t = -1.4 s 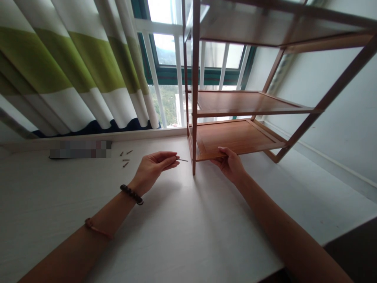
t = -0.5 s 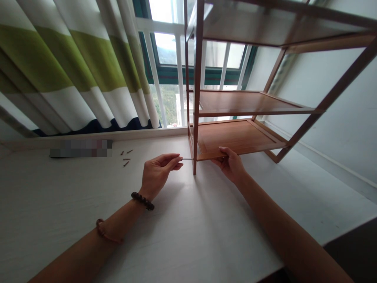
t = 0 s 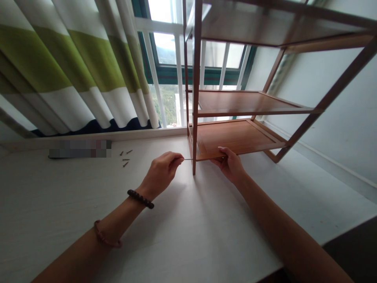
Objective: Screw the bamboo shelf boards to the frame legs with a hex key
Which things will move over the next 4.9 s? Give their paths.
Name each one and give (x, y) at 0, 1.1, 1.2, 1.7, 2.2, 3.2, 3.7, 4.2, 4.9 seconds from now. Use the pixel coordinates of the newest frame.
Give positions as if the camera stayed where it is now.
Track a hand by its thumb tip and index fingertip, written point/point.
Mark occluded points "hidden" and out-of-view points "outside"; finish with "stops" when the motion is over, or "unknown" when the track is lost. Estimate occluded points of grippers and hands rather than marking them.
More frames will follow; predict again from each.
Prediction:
left hand: (183, 161)/(184, 161) (189, 159)/(191, 159) (188, 164)/(191, 158) (182, 160)/(192, 160) (183, 153)/(190, 155) (180, 158)/(182, 161) (177, 158)/(179, 161) (179, 161)/(180, 163) (177, 158)/(179, 160)

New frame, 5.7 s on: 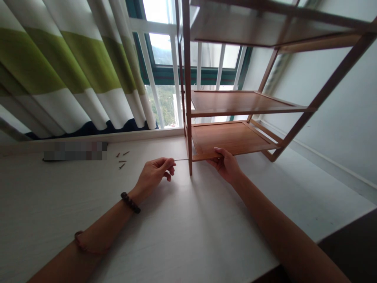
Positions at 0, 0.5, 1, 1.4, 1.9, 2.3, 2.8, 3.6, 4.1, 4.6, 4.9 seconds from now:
metal hex key: (180, 160) (179, 159) (178, 158) (179, 158) (177, 160) (178, 159) (176, 159) (183, 160) (184, 166) stops
left hand: (175, 161)/(176, 167) (173, 161)/(174, 166) (171, 161)/(174, 157) (170, 165)/(171, 157) (172, 156)/(172, 157) (171, 159)/(173, 160) (172, 158)/(171, 160) (180, 162)/(184, 161) (186, 163)/(188, 162) (189, 167)/(189, 159) (189, 167)/(187, 155)
right hand: (215, 150)/(217, 150) (213, 148)/(214, 148) (214, 147)/(216, 148) (215, 146)/(215, 147) (214, 147)/(215, 147) (214, 147)/(215, 147) (216, 146)/(216, 148) (211, 149)/(211, 150) (210, 150)/(210, 150) (209, 150)/(209, 149) (209, 151)/(206, 153)

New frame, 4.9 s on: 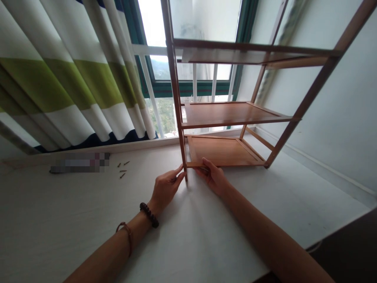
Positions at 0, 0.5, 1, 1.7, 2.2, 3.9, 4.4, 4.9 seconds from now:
metal hex key: (178, 176) (179, 177) hidden hidden hidden (162, 177) stops
bamboo shelf rack: (232, 110) (232, 110) (232, 110) (232, 110) (231, 111) (241, 119) stops
bamboo shelf board: (221, 151) (224, 152) (222, 152) (222, 152) (223, 154) (236, 161) (230, 163) (226, 161)
small dark screw: (123, 175) (123, 175) (123, 175) (123, 175) (123, 175) (119, 176) (161, 158) (175, 146)
left hand: (185, 176)/(184, 164) (184, 175)/(180, 164) (184, 175)/(184, 168) (178, 171)/(184, 170) (163, 173)/(169, 169) (123, 175)/(124, 176) (165, 158)/(165, 159) (176, 148)/(179, 148)
right hand: (204, 160)/(202, 161) (208, 157)/(201, 159) (205, 161)/(200, 173) (198, 172)/(196, 159) (181, 160)/(181, 159) (197, 164)/(194, 164) (205, 160)/(204, 159) (193, 150)/(195, 152)

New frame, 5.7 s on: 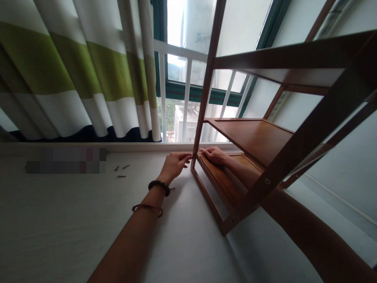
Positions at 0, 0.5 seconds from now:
right hand: (202, 155)/(201, 153) (199, 149)/(208, 158)

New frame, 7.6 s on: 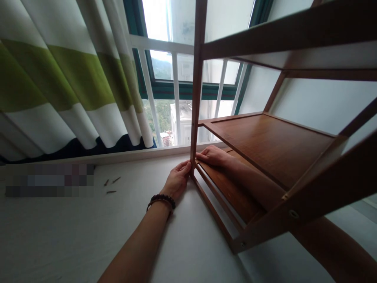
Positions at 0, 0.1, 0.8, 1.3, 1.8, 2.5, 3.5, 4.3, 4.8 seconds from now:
metal hex key: hidden hidden hidden hidden hidden (166, 201) (180, 185) hidden hidden
bamboo shelf rack: (265, 141) (265, 140) (256, 132) (257, 133) (260, 133) (258, 132) stops
bamboo shelf board: (242, 182) (242, 182) (233, 181) (233, 183) (236, 184) (237, 183) (247, 192) (241, 190) (240, 191)
left hand: (191, 163)/(193, 160) (192, 164)/(193, 160) (187, 163)/(189, 160) (187, 165)/(189, 162) (187, 165)/(191, 163) (187, 165)/(192, 164) (173, 187)/(177, 187) (223, 243)/(219, 211) (228, 250)/(219, 211)
right hand: (193, 154)/(205, 164) (192, 154)/(205, 164) (188, 155)/(202, 163) (188, 157)/(201, 166) (190, 157)/(202, 165) (195, 156)/(198, 159) (199, 163)/(198, 164) (205, 166)/(202, 158) (208, 169)/(205, 163)

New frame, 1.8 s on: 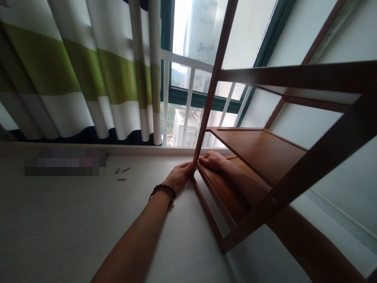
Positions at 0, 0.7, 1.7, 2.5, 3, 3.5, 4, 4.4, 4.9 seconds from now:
metal hex key: hidden (173, 193) (186, 180) hidden hidden (197, 206) (178, 203) (165, 209) (141, 221)
bamboo shelf rack: (259, 145) (258, 144) (258, 144) (255, 143) (256, 143) (258, 142) (246, 135) (243, 136) (233, 138)
bamboo shelf board: (236, 185) (237, 184) (246, 193) (239, 192) (239, 193) (241, 189) (232, 180) (226, 181) (213, 189)
left hand: (195, 163)/(198, 162) (195, 162)/(198, 163) (179, 182)/(182, 182) (224, 230)/(223, 202) (228, 236)/(223, 202) (207, 220)/(205, 185) (186, 203)/(190, 195) (164, 195)/(165, 197) (136, 216)/(135, 211)
right hand: (197, 157)/(206, 166) (201, 157)/(203, 160) (205, 163)/(203, 165) (209, 167)/(207, 160) (212, 170)/(209, 164) (253, 206)/(244, 190) (234, 202)/(231, 184) (227, 203)/(224, 186) (191, 237)/(188, 224)

